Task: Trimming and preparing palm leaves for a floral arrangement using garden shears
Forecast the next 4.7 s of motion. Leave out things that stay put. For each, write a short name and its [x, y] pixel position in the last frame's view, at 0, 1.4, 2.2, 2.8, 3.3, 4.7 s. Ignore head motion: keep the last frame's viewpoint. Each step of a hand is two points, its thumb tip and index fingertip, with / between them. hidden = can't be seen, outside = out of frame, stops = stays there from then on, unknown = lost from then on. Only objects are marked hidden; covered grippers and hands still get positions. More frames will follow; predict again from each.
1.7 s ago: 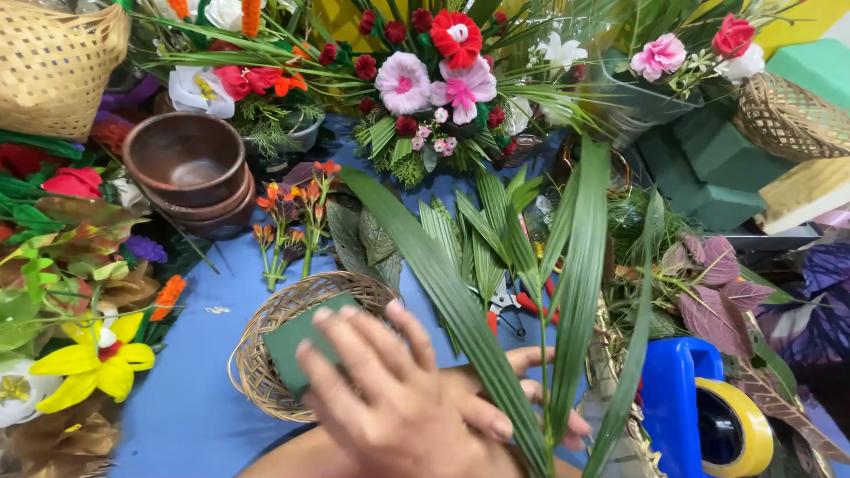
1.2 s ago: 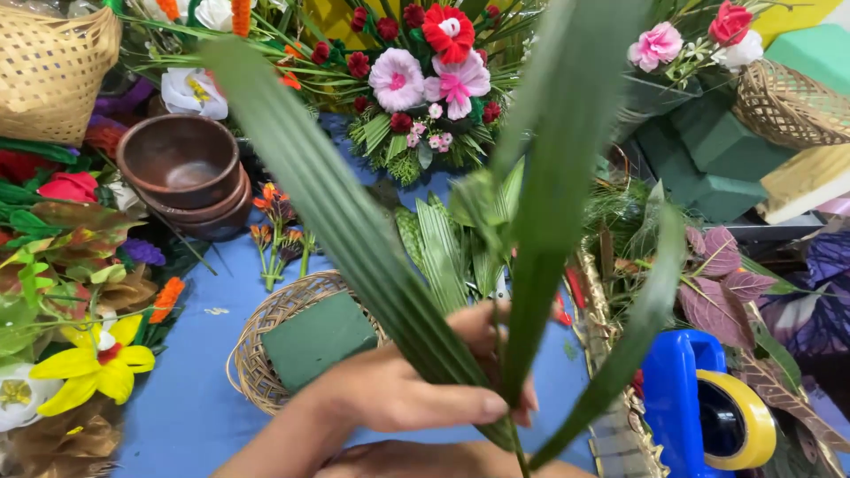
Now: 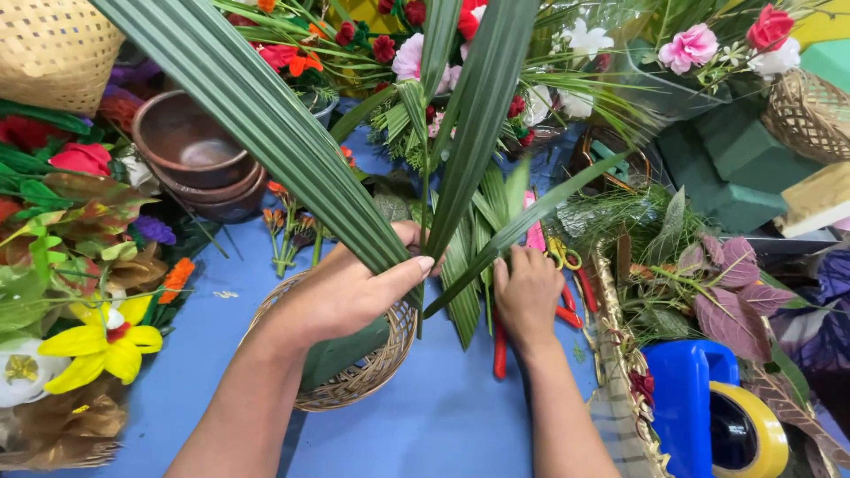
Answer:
large dark green palm frond: [418, 199] [417, 193] [438, 211] [451, 225] [420, 202] [427, 193]
red-handled garden shears: [507, 321] [505, 310] [473, 339] [423, 381] [480, 294] [512, 296]
left hand: [426, 260]/[427, 277] [425, 244]/[441, 250] [452, 262]/[469, 252] [470, 282]/[487, 273] [450, 257]/[457, 232] [456, 259]/[462, 248]
right hand: [497, 263]/[512, 251] [500, 312]/[514, 286] [477, 344]/[459, 332] [443, 342]/[426, 338] [501, 311]/[477, 283] [491, 304]/[477, 283]

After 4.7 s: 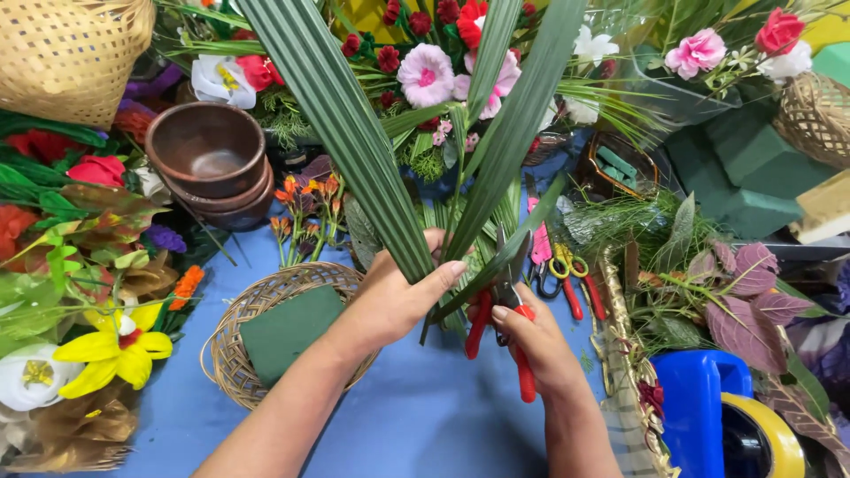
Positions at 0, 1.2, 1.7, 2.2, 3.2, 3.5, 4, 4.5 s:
large dark green palm frond: [432, 199] [434, 202] [435, 201] [441, 201] [454, 206] [465, 212] [466, 212] [475, 225]
left hand: [460, 264]/[467, 253] [457, 265]/[462, 259] [454, 267]/[471, 254] [460, 273]/[472, 257] [463, 273]/[475, 262] [468, 286]/[474, 273] [465, 285]/[470, 274] [465, 297]/[471, 289]
right hand: [496, 309]/[483, 288] [479, 302]/[471, 294] [475, 302]/[469, 301] [477, 297]/[470, 295] [497, 295]/[490, 273] [500, 293]/[490, 274] [501, 287]/[492, 282] [502, 287]/[495, 274]

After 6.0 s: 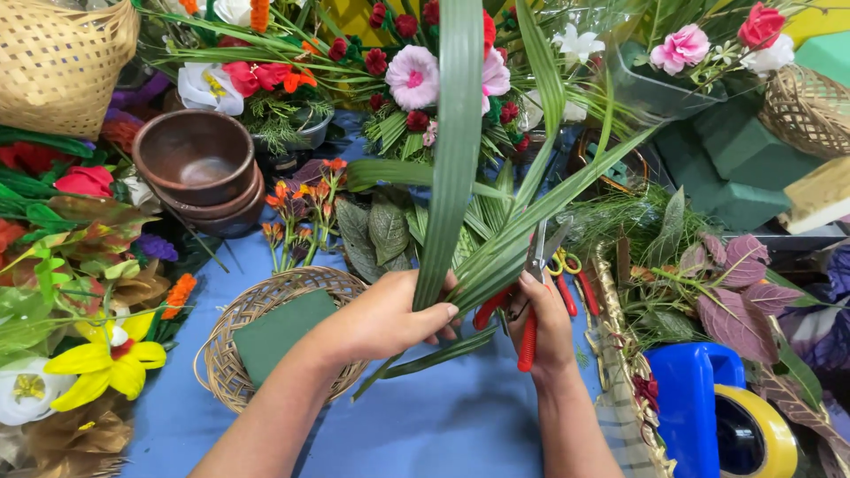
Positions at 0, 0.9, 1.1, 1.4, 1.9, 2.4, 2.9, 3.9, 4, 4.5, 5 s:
large dark green palm frond: [467, 239] [453, 236] [450, 228] [458, 227] [458, 227] [493, 225] [495, 221] [509, 228] [509, 229] [507, 227] [501, 223]
red-handled garden shears: [529, 285] [521, 286] [530, 288] [541, 306] [476, 323] [482, 316] [487, 324] [456, 329] [452, 330] stops
left hand: [451, 314]/[463, 311] [446, 295]/[459, 294] [442, 284]/[450, 278] [434, 277]/[439, 267] [439, 266]/[440, 260] [455, 292]/[467, 265] [441, 280]/[434, 274] [444, 294]/[445, 283] [441, 293]/[440, 289] [439, 295]/[438, 294] [438, 294]/[433, 293]
right hand: [523, 264]/[515, 267] [509, 278]/[503, 271] [518, 282]/[510, 265] [523, 313]/[508, 291] [464, 318]/[452, 322] [465, 307]/[460, 311] [464, 325]/[462, 324] [440, 324]/[438, 321] stops

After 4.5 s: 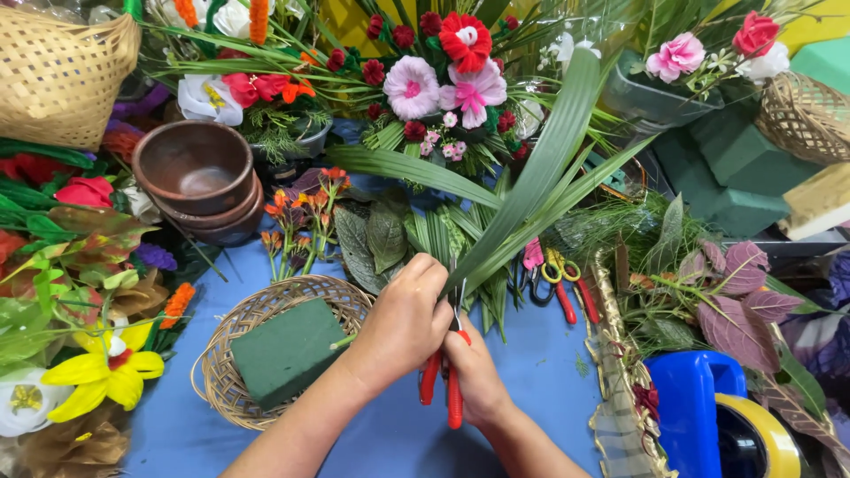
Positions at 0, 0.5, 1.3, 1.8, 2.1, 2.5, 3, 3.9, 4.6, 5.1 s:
large dark green palm frond: [505, 232] [499, 229] [441, 233] [450, 231] [459, 236] [466, 243] [476, 249] [477, 255] [476, 267] [476, 268]
red-handled garden shears: [449, 337] [445, 336] [498, 311] [547, 290] [542, 292] [496, 309] [497, 305] [497, 304] [507, 300] [508, 299]
left hand: [438, 301]/[436, 301] [437, 300]/[431, 299] [415, 261]/[420, 263] [411, 247]/[429, 243] [429, 268]/[440, 231] [437, 281]/[426, 257] [453, 290]/[440, 260] [454, 294]/[443, 265] [446, 311]/[452, 272] [434, 317]/[447, 276]
right hand: [438, 334]/[437, 328] [435, 334]/[435, 332] [489, 318]/[477, 305] [540, 294]/[527, 280] [529, 294]/[521, 279] [477, 306]/[477, 294] [481, 296]/[478, 290] [483, 294]/[479, 292] [490, 287]/[486, 288] [490, 285]/[486, 287]

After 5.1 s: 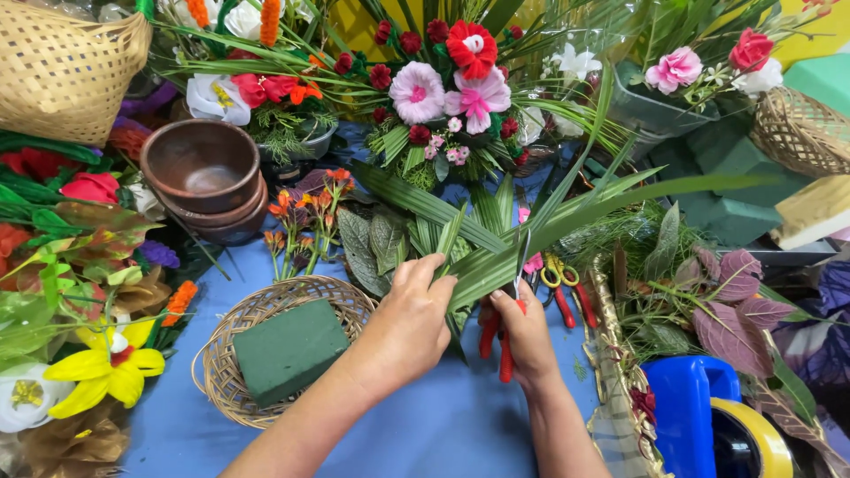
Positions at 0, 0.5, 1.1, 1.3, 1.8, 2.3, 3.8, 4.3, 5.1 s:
large dark green palm frond: [478, 272] [471, 273] [415, 238] [404, 231] [365, 226] [375, 258] [381, 254] stops
red-handled garden shears: [510, 303] [508, 301] [509, 300] [505, 303] [464, 374] [451, 384] [463, 391] stops
light green three-leaf palm sprig: [521, 236] [521, 236] [521, 236] [521, 236] [521, 236] [521, 236] [581, 234] [522, 257] [488, 240]
left hand: [436, 320]/[450, 280] [427, 314]/[443, 275] [402, 258]/[416, 214] [396, 257]/[407, 212] [365, 237]/[353, 204] [374, 247]/[363, 249] [473, 292]/[486, 288] [510, 338]/[500, 316] [472, 298]/[476, 282]
right hand: [491, 289]/[487, 291] [493, 293]/[492, 294] [499, 298]/[489, 293] [493, 305]/[485, 297] [447, 394]/[459, 371] [432, 416]/[449, 384] [588, 266]/[590, 255] [532, 285]/[534, 278] [451, 431]/[479, 347]

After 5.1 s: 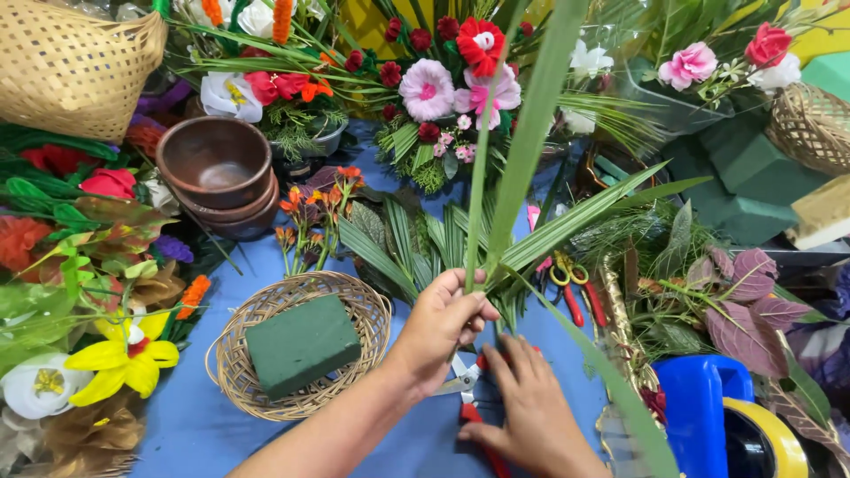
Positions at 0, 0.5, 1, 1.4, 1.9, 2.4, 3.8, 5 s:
red-handled garden shears: [471, 385] [478, 385] [531, 380] [529, 316] [520, 311] [519, 320] [505, 335] [507, 334]
light green three-leaf palm sprig: [498, 239] [491, 235] [463, 228] [498, 233] [503, 240] [497, 232] [496, 235] [505, 239]
left hand: [481, 297]/[486, 281] [473, 297]/[480, 282] [454, 285]/[461, 261] [474, 307]/[485, 278] [478, 317]/[489, 298] [474, 297]/[481, 292] [473, 282]/[467, 291] [482, 296]/[480, 309]
right hand: [459, 430]/[487, 346] [480, 419]/[493, 355] [529, 404]/[531, 357] [512, 327]/[530, 301] [505, 316]/[508, 293] [506, 328]/[501, 308] [492, 339]/[481, 320] [495, 333]/[482, 332]

